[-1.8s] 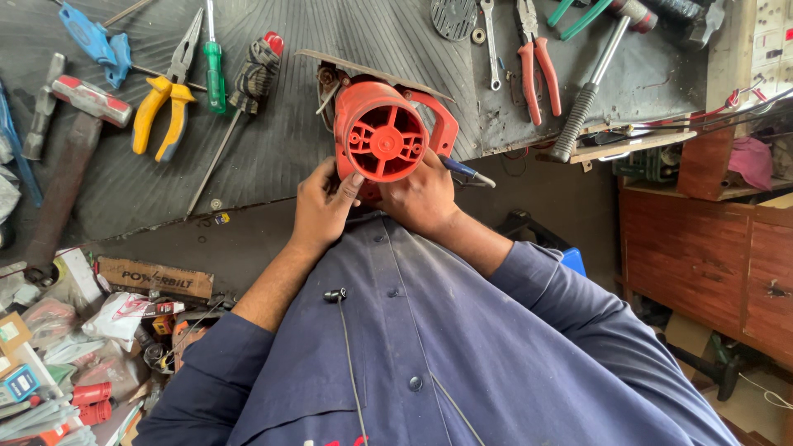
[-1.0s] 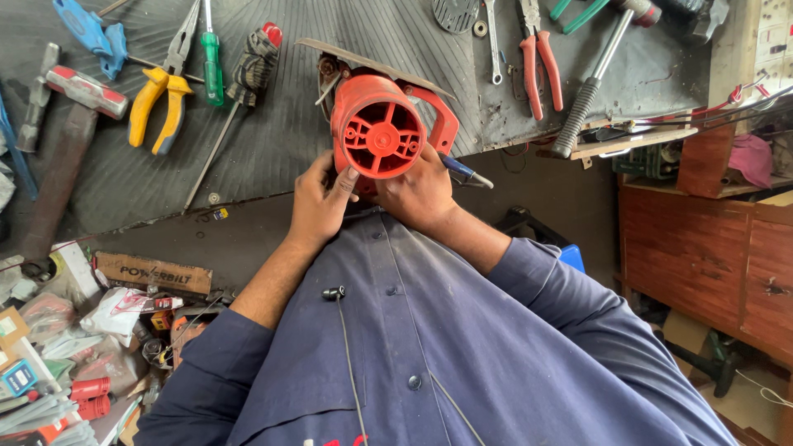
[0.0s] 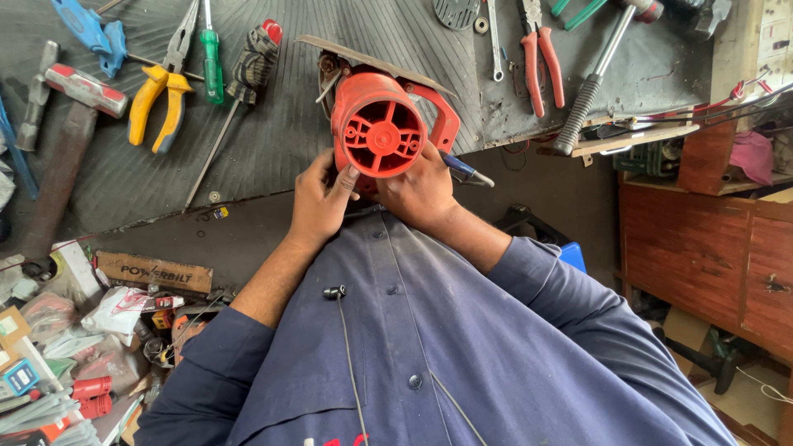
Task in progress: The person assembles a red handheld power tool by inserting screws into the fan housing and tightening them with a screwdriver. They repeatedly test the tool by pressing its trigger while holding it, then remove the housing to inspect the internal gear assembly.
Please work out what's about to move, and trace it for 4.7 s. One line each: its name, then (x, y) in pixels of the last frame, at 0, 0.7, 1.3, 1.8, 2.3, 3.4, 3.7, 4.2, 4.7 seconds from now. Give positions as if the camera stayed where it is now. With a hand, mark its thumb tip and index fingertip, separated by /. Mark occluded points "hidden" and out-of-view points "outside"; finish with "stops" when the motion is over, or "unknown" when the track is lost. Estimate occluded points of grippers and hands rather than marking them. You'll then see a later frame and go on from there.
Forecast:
left hand: (357, 165)/(356, 156) (357, 166)/(356, 157) (357, 165)/(356, 156) (358, 166)/(355, 157) (357, 166)/(354, 155) (366, 184)/(373, 177) (361, 186)/(368, 176) (356, 190)/(361, 169) (359, 187)/(356, 156)
right hand: (372, 178)/(375, 156) (373, 178)/(371, 154) (371, 179)/(370, 154) (369, 182)/(372, 156) (371, 181)/(373, 158) (367, 185)/(367, 158) (366, 183)/(360, 163) (365, 184)/(361, 159) (350, 196)/(368, 165)

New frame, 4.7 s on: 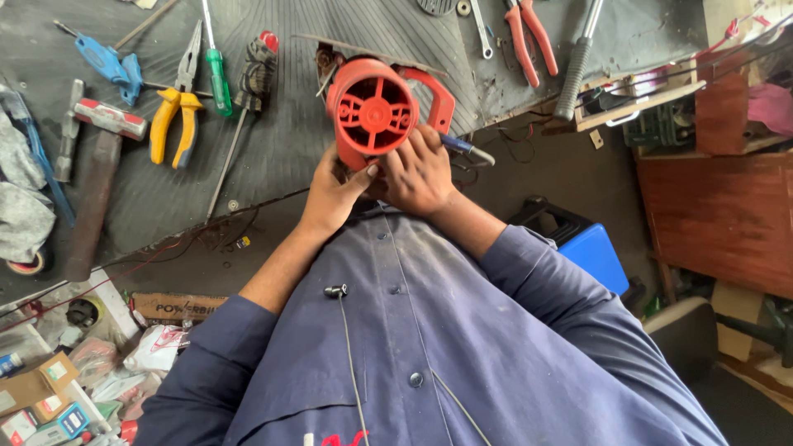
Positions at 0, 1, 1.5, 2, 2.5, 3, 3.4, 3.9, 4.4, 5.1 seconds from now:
red circular saw: (375, 102) (391, 85) (376, 74) (372, 73) (377, 61) (383, 56) (378, 52) (406, 51) (429, 56) (426, 57)
left hand: (373, 166)/(366, 139) (387, 149)/(373, 148) (358, 149)/(359, 155) (353, 155)/(354, 163) (334, 137)/(354, 141) (328, 131)/(350, 132) (289, 131)/(321, 115) (363, 153)/(363, 142) (270, 88)/(292, 56) (274, 91)/(305, 57)
right hand: (365, 175)/(379, 141) (388, 166)/(400, 127) (371, 169)/(379, 128) (363, 167)/(372, 114) (378, 157)/(388, 135) (377, 98)/outside (356, 94)/outside (400, 79)/outside (442, 84)/(507, 10) (430, 94)/(490, 19)

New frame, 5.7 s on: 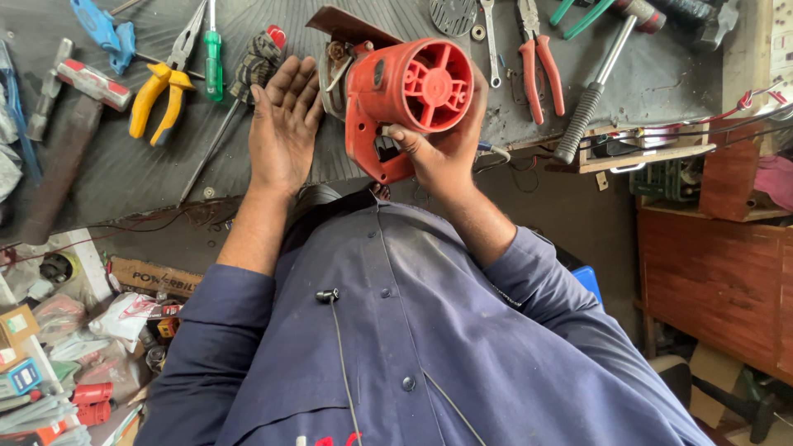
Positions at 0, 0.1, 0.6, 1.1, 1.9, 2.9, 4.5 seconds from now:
red circular saw: (399, 89) (396, 89) (412, 85) (413, 81) (366, 81) (331, 87) (314, 83)
left hand: (250, 90)/(295, 59) (250, 89)/(295, 59) (252, 91)/(293, 61) (268, 96)/(284, 65) (333, 131)/(317, 106) (325, 112)/(313, 99) (313, 119)/(293, 100)
right hand: (392, 137)/(455, 67) (388, 137)/(452, 68) (416, 127)/(468, 68) (409, 125)/(473, 47) (357, 134)/(386, 63) (355, 139)/(379, 106) (365, 184)/(371, 178)

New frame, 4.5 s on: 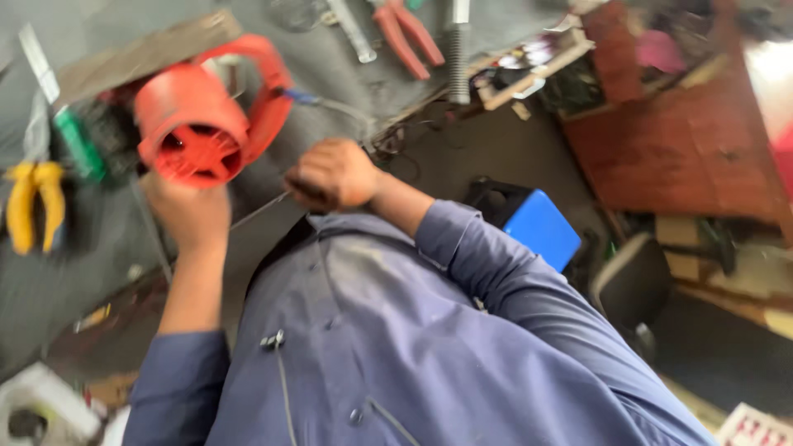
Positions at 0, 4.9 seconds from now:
red circular saw: (198, 111) (216, 98)
black plug with red and black wires: (307, 190) outside
left hand: (214, 147)/(185, 136) (252, 107)/(191, 88)
right hand: (292, 188)/(295, 180) outside

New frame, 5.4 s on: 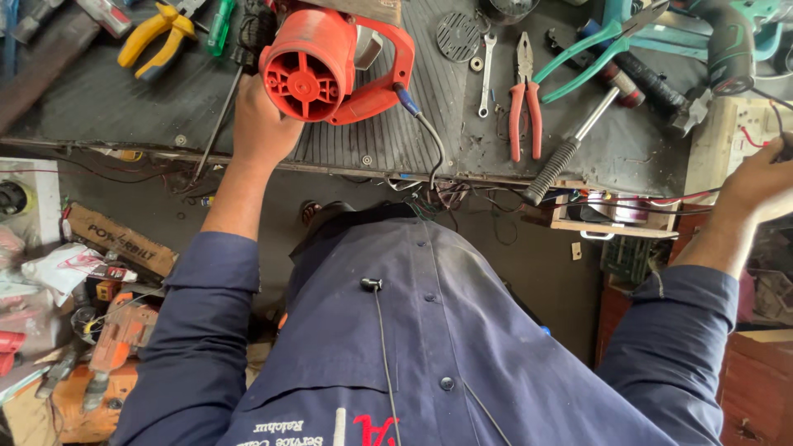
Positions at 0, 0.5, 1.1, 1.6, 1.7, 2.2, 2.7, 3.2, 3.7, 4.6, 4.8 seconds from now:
red circular saw: (320, 62) (318, 61) (318, 63) (316, 65) (316, 65) (316, 67) (315, 64) (305, 68) (304, 66) (307, 67) (318, 66)
black plug with red and black wires: outside (784, 150) (786, 146) (784, 146) (784, 146) (781, 141) (784, 147) (792, 143) outside hidden hidden
left hand: (324, 81)/(302, 61) (326, 86)/(305, 53) (325, 86)/(305, 64) (329, 79)/(305, 55) (329, 79)/(305, 55) (330, 79)/(306, 58) (323, 82)/(302, 56) (310, 102)/(301, 78) (313, 97)/(303, 71) (324, 90)/(302, 49) (322, 83)/(307, 57)

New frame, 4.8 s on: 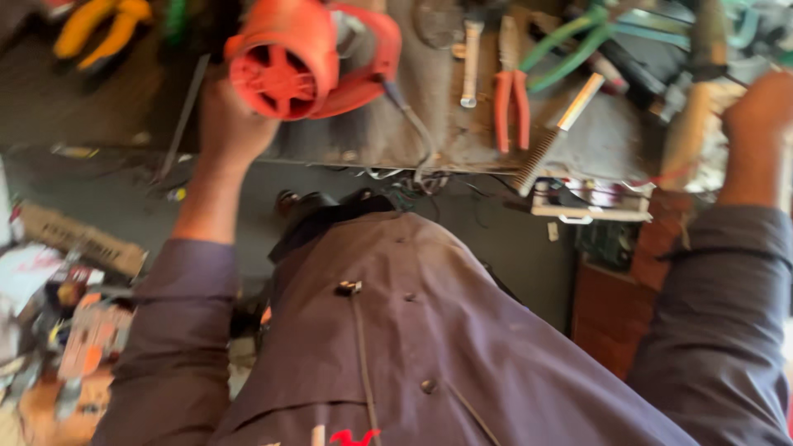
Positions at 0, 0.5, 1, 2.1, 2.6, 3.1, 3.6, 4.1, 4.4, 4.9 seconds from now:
red circular saw: (295, 57) (301, 55) (299, 56) (286, 59) (289, 61) (294, 58) (290, 50) (231, 35) (209, 32) (294, 49)
black plug with red and black wires: hidden hidden hidden (791, 148) (603, 142) hidden hidden hidden hidden hidden
left hand: (300, 76)/(283, 47) (294, 79)/(270, 44) (294, 82)/(271, 48) (305, 85)/(279, 51) (304, 86)/(274, 49) (305, 82)/(283, 58) (262, 85)/(244, 56) (187, 41)/(200, 39) (192, 89)/(204, 46) (172, 74)/(180, 39)
right hand: (722, 89)/(732, 81) (700, 95)/(705, 88) (702, 96)/(705, 89) outside (587, 127)/(600, 120) (671, 46)/(660, 67) unknown

